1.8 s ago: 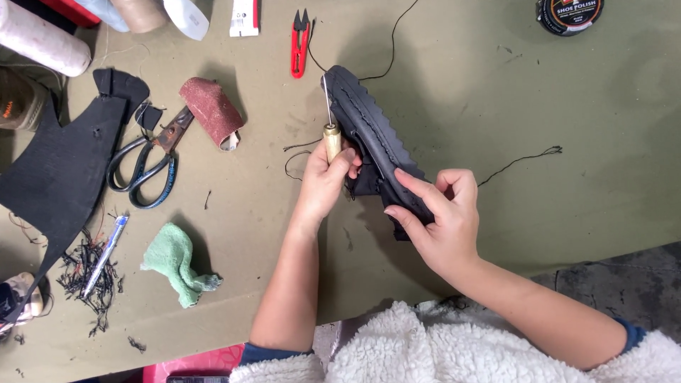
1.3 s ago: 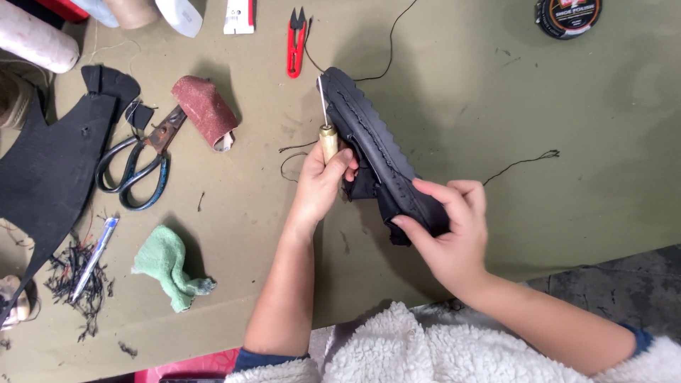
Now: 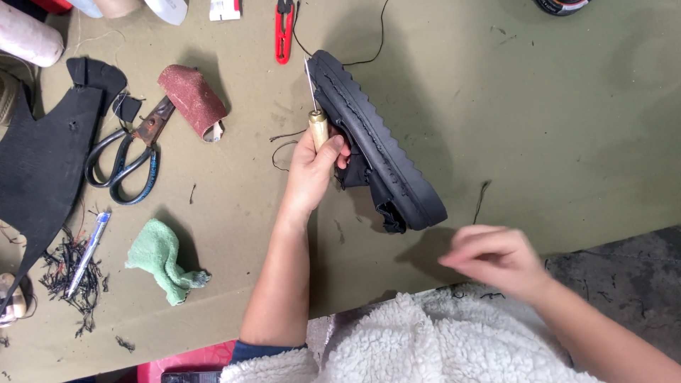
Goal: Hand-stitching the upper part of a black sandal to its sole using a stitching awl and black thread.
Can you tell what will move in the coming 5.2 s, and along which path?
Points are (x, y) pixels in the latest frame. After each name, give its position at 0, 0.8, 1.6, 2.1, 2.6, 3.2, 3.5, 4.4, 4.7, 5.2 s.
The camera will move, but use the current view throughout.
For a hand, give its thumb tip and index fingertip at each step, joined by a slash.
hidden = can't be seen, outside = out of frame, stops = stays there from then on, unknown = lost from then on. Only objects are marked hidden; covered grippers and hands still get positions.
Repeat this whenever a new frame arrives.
black sandal: (372, 144) (383, 123) (368, 139) (368, 132) (371, 129) (366, 127) (367, 125) (381, 142) (368, 147) (352, 151)
stitching awl with wooden handle: (317, 118) (293, 115) (162, 135) (276, 145) (369, 147) (367, 150) (374, 144) (364, 181) (353, 193) (343, 198)
black stitching thread: (480, 204) (503, 147) stops
left hand: (340, 139)/(339, 148) (323, 134)/(330, 142) (209, 129)/(184, 113) (294, 160)/(270, 133) (365, 160)/(343, 164) (368, 160)/(340, 173) (375, 151)/(347, 170) (365, 195)/(353, 175) (352, 208)/(344, 184) (344, 211)/(339, 189)
right hand: (460, 259)/(452, 257) (409, 190)/(444, 122) (407, 170)/(403, 142) (417, 171)/(409, 160) (421, 170)/(411, 161) (420, 169)/(409, 163) (420, 168)/(411, 163) (433, 172)/(422, 142) (400, 184)/(391, 144) (384, 192)/(379, 152)

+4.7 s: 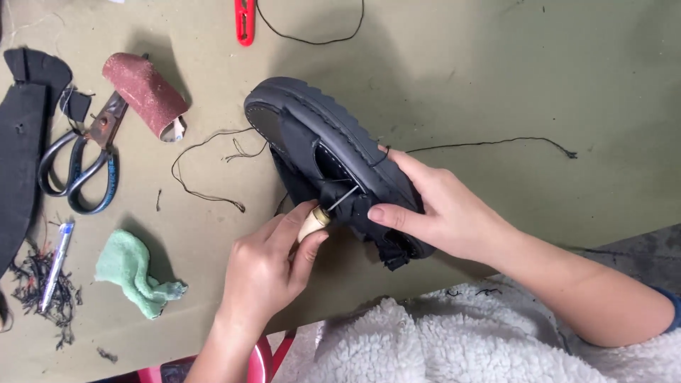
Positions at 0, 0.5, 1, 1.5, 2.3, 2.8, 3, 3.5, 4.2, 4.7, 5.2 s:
black sandal: (332, 165) (314, 169) (314, 169) (314, 169) (315, 175) (315, 178) (316, 179) (312, 179) (315, 175) stops
left hand: (319, 234)/(309, 205) (309, 239)/(304, 210) (310, 236)/(306, 208) (307, 241)/(310, 211) (304, 244)/(314, 212) (305, 249)/(312, 212) (302, 245)/(318, 214) (312, 239)/(305, 208) (315, 233)/(307, 203) (315, 237)/(309, 202) (322, 228)/(313, 199)
right hand: (369, 211)/(361, 157) (352, 221)/(347, 165) (352, 221)/(348, 169) (352, 217)/(351, 182) (354, 218)/(359, 195) (354, 221)/(359, 198) (356, 221)/(363, 203) (346, 223)/(342, 187) (350, 223)/(363, 205) (347, 223)/(357, 201) (349, 221)/(364, 206)

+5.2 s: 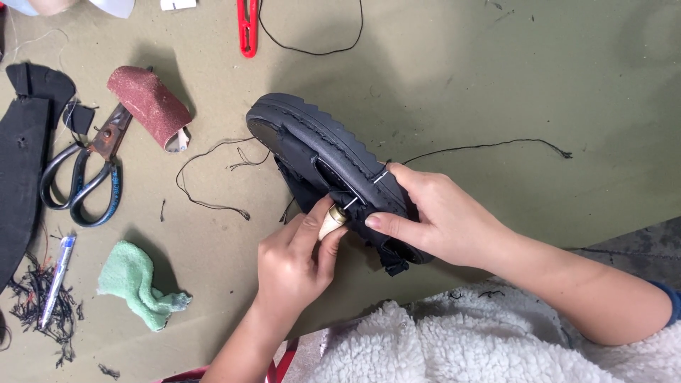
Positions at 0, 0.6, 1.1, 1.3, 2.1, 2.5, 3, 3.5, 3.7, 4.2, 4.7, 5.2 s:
black sandal: (332, 176) (346, 166) (369, 129) (367, 131) (370, 131) (370, 131) (368, 131) stops
stitching awl with wooden handle: (336, 215) (348, 192) (364, 163) stops
black stitching thread: (493, 144) (493, 144) (424, 107) (398, 93) (458, 3) outside (401, 51) (406, 86) stops
left hand: (338, 228)/(329, 200) (353, 208)/(338, 182) (366, 185)/(349, 157) stops
right hand: (366, 221)/(379, 206) (390, 181)/(379, 161) (413, 103)/(379, 65) (411, 105)/(396, 105) (475, 1)/(468, 21) outside (405, 67)/(395, 56) (411, 99)/(407, 96) (416, 101)/(412, 97) (412, 100)/(410, 96) stops

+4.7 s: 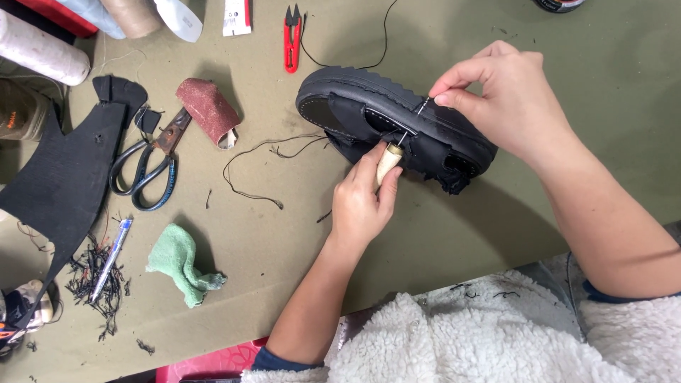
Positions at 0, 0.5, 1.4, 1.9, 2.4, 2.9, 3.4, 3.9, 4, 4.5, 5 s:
black sandal: (395, 123) (394, 124) (387, 123) (387, 123) (388, 123) (386, 123) (385, 121) (384, 121) (385, 121) (382, 119) (383, 115)
black stitching thread: (429, 98) (428, 97) (429, 102) (430, 101) (433, 100) (437, 101) (433, 106) (433, 104) (434, 105) (437, 104) (444, 90)
right hand: (438, 97)/(432, 96) (437, 94)/(432, 96) (443, 108)/(432, 107) (442, 105)/(431, 107) (443, 102)/(437, 109) (449, 98)/(445, 104) (458, 106)/(435, 113) (470, 111)/(436, 113) (476, 116)/(433, 111) (459, 120)/(435, 117) (415, 135)/(439, 115)

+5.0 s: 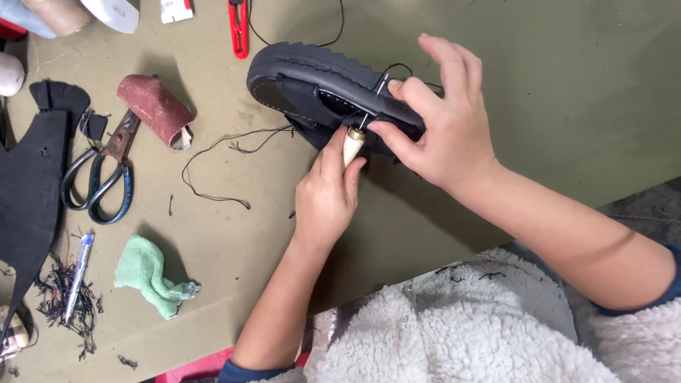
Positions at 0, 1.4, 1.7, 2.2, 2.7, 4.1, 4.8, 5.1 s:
stitching awl with wooden handle: (355, 136) (352, 152) (349, 151) (350, 152) (351, 153) (313, 156) stops
black stitching thread: (400, 66) (395, 66) (380, 73) (392, 61) (393, 59) (345, 101) (355, 113) (359, 117)
left hand: (359, 161)/(342, 131) (356, 175)/(342, 146) (350, 176)/(348, 148) (355, 177)/(338, 145) (354, 178)/(343, 148) (312, 171)/(301, 146) (299, 173)/(302, 143) (304, 171)/(308, 142)

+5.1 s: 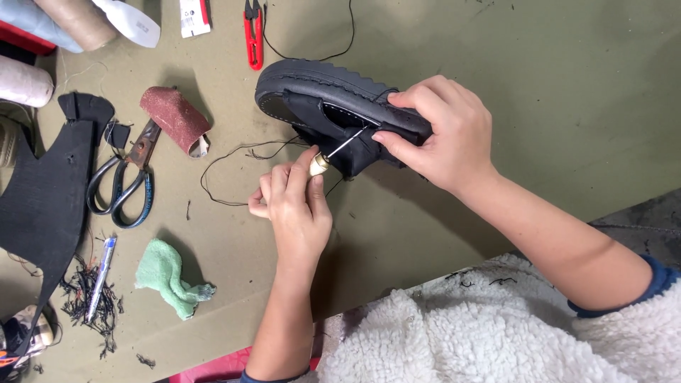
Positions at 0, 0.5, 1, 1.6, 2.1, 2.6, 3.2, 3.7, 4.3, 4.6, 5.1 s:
black sandal: (344, 112) (344, 111) (344, 111) (345, 110) (345, 116) (359, 155) (348, 138) (345, 136) (347, 135) stops
stitching awl with wooden handle: (320, 163) (320, 163) (320, 162) (258, 177) (111, 246) (247, 146) (252, 129) stops
black stitching thread: (367, 127) (367, 127) (366, 126) (284, 151) (248, 196) (403, 137) (382, 119) (375, 114) (384, 93) (382, 86) (378, 86)
left hand: (314, 179)/(318, 151) (314, 177)/(319, 153) (316, 174)/(319, 152) (253, 191)/(250, 156) (111, 216)/(111, 197) (275, 139)/(257, 101) (277, 122)/(271, 101) (276, 119)/(286, 135) (277, 117)/(261, 90) stops
right hand: (377, 128)/(395, 105) (377, 128)/(396, 105) (378, 128)/(396, 106) (378, 127)/(397, 105) (381, 133)/(395, 108) (425, 81)/(414, 86) (385, 128)/(382, 118) (392, 112)/(393, 121) (391, 94)/(394, 97) (391, 88)/(391, 95) (410, 77)/(420, 54)

